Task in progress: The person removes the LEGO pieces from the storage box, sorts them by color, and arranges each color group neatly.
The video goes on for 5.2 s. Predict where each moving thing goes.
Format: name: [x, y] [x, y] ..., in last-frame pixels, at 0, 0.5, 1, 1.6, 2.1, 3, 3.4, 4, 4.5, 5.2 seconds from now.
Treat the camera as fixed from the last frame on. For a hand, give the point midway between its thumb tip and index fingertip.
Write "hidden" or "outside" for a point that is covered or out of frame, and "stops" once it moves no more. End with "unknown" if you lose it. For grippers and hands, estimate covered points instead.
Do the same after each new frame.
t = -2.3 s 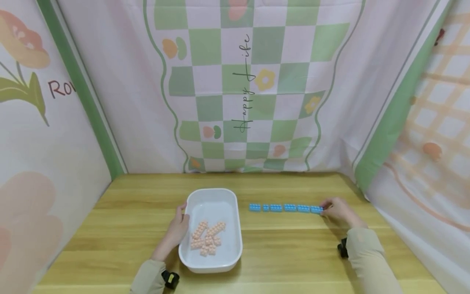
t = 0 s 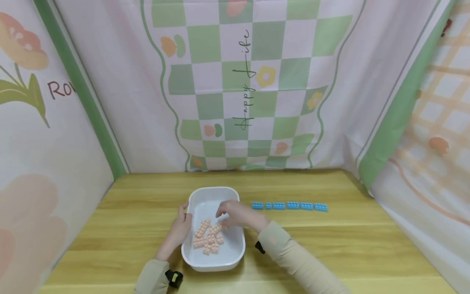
long pink LEGO piece with pegs: [218, 228] [217, 228] [217, 229] [216, 229] [217, 226] [225, 209] [234, 203] [242, 201] [249, 199] [258, 203]
right hand: [229, 221] [230, 225] [232, 225] [231, 225] [231, 221] [238, 208] [249, 201] [256, 200] [264, 199] [274, 203]

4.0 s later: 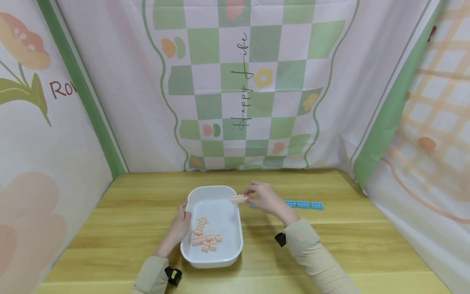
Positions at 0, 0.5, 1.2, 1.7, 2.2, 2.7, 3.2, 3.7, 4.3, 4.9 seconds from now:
long pink LEGO piece with pegs: [240, 198] [247, 197] [256, 201] [258, 208] [259, 211] [259, 215] stops
right hand: [254, 198] [262, 197] [271, 201] [273, 207] [273, 210] [273, 213] stops

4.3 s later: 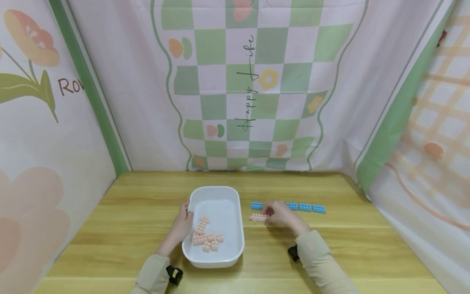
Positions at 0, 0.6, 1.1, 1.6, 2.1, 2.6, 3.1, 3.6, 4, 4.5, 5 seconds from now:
right hand: [274, 219] [273, 217] [275, 208] [264, 201] [252, 197] [240, 197] [227, 203] [220, 210] [217, 216] [215, 218] [215, 220]

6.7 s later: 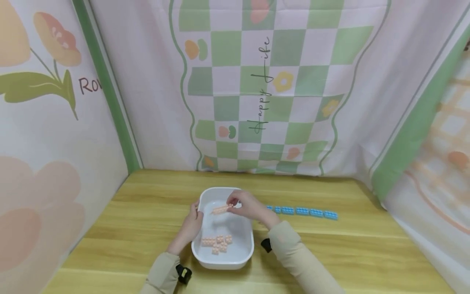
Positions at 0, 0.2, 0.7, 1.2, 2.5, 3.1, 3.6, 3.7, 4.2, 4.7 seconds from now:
long pink LEGO piece with pegs: [222, 209] [228, 207] [246, 203] [276, 204] [300, 221] [299, 226] stops
right hand: [237, 208] [242, 206] [261, 202] [289, 204] [313, 219] [311, 223] [311, 224] [311, 225] [309, 220] [277, 204]

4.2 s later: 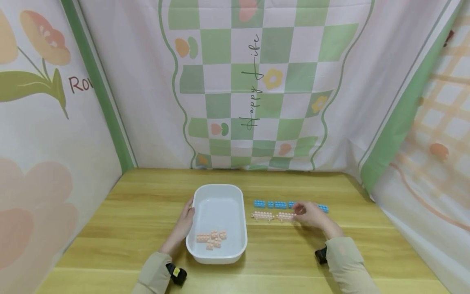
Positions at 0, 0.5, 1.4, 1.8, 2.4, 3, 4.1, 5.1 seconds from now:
pink rectangular LEGO brick: [203, 238] [203, 238] [203, 238] [203, 238] [203, 238] [203, 238] [213, 222] [257, 204]
right hand: [301, 214] [269, 199] [223, 218] [217, 224] [214, 234] [215, 237] [226, 222] [268, 206]

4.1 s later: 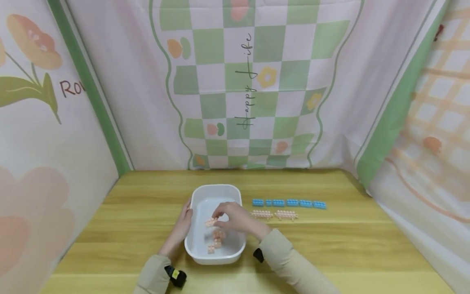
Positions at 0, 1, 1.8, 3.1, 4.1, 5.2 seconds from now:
pink rectangular LEGO brick: [211, 222] [254, 203] [285, 204] [305, 211] [307, 216] [307, 216]
right hand: [224, 223] [266, 204] [298, 205] [317, 212] [320, 218] [320, 209]

